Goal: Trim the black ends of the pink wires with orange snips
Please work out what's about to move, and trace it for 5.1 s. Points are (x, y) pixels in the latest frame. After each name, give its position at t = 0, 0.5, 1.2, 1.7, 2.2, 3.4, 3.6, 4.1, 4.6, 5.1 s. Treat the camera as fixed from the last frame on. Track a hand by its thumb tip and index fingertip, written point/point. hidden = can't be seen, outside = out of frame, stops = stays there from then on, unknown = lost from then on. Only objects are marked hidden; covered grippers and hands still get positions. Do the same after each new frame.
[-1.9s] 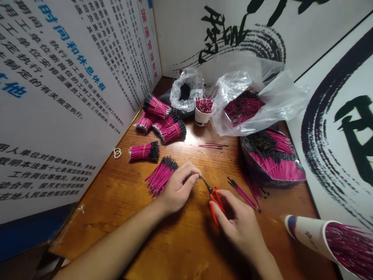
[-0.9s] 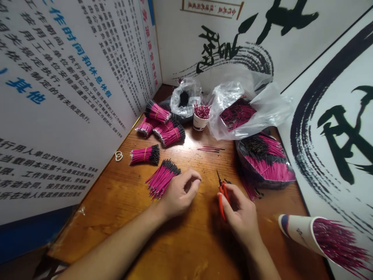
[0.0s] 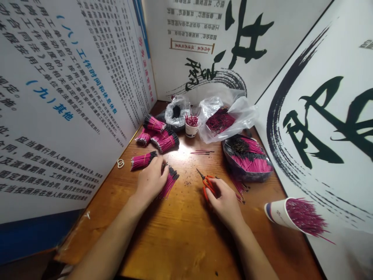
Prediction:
orange-handled snips: (206, 183) (210, 173) (212, 174) (213, 173) (206, 180) stops
pink wire with black tip: (205, 151) (205, 151) (207, 154) (198, 155) (193, 166) stops
left hand: (167, 167)/(166, 167) (184, 156)/(184, 158) (203, 154)/(205, 154) (193, 158)/(195, 163) (192, 169)/(195, 171) (191, 166)/(194, 168) stops
right hand: (208, 188)/(205, 184) (208, 175)/(208, 174) (211, 176)/(209, 175) (211, 175)/(211, 172) (206, 184)/(206, 178) (205, 186)/(204, 182) stops

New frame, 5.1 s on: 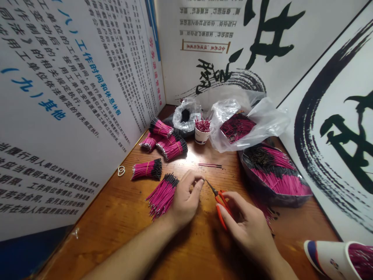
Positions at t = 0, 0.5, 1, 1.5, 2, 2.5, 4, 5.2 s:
orange-handled snips: (220, 202) (221, 202) (221, 202) (226, 195) (262, 205) (282, 206) (240, 200) (215, 206)
pink wire with black tip: hidden hidden hidden hidden hidden (247, 214) (226, 208) (197, 185)
left hand: (202, 180)/(205, 184) (203, 180)/(206, 185) (203, 180)/(206, 185) (204, 188)/(205, 192) (192, 191)/(192, 193) (235, 204)/(234, 200) (219, 206)/(219, 208) (196, 186)/(199, 189)
right hand: (220, 207)/(219, 201) (221, 206)/(219, 199) (220, 207)/(219, 200) (224, 199)/(225, 194) (254, 199)/(258, 191) (276, 201)/(275, 194) (236, 200)/(237, 192) (215, 214)/(214, 205)

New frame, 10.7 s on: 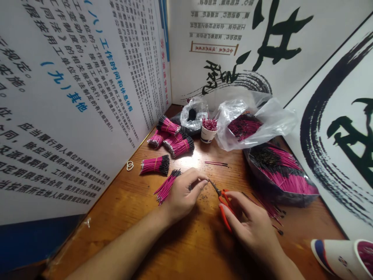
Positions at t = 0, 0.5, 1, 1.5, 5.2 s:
orange-handled snips: (223, 201) (223, 199) (223, 196) (224, 194) (228, 189)
pink wire with black tip: (207, 180) (207, 179) (207, 186) (209, 187) hidden
left hand: (206, 181)/(209, 185) (206, 181)/(208, 185) (209, 188)/(206, 197) (209, 191)/(205, 200) unknown

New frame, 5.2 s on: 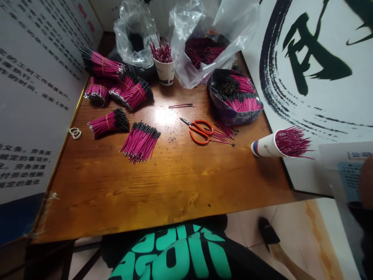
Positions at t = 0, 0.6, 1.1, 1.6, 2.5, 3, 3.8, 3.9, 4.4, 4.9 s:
orange-handled snips: (198, 129) (198, 129) (197, 132) (219, 125) (205, 137) (208, 137) (205, 127) (199, 135) (206, 135) (199, 146)
pink wire with black tip: (220, 138) (220, 138) (214, 138) (209, 137) (188, 139) (190, 138) (173, 126) (178, 132) (183, 140) (181, 135)

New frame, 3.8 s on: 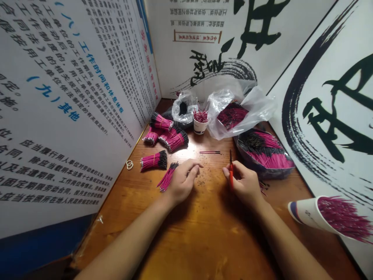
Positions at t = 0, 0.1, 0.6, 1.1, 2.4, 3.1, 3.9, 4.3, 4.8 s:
orange-handled snips: (231, 171) (224, 179) (231, 180) (223, 192) stops
pink wire with black tip: (199, 166) (203, 173) (208, 182) (206, 176) (203, 176) stops
left hand: (198, 166)/(204, 169) (200, 171)/(206, 173) (209, 179)/(210, 182) (209, 180)/(208, 180) stops
right hand: (224, 171)/(228, 176) (218, 178)/(224, 183) (228, 184)/(227, 178) (224, 198)/(222, 192) stops

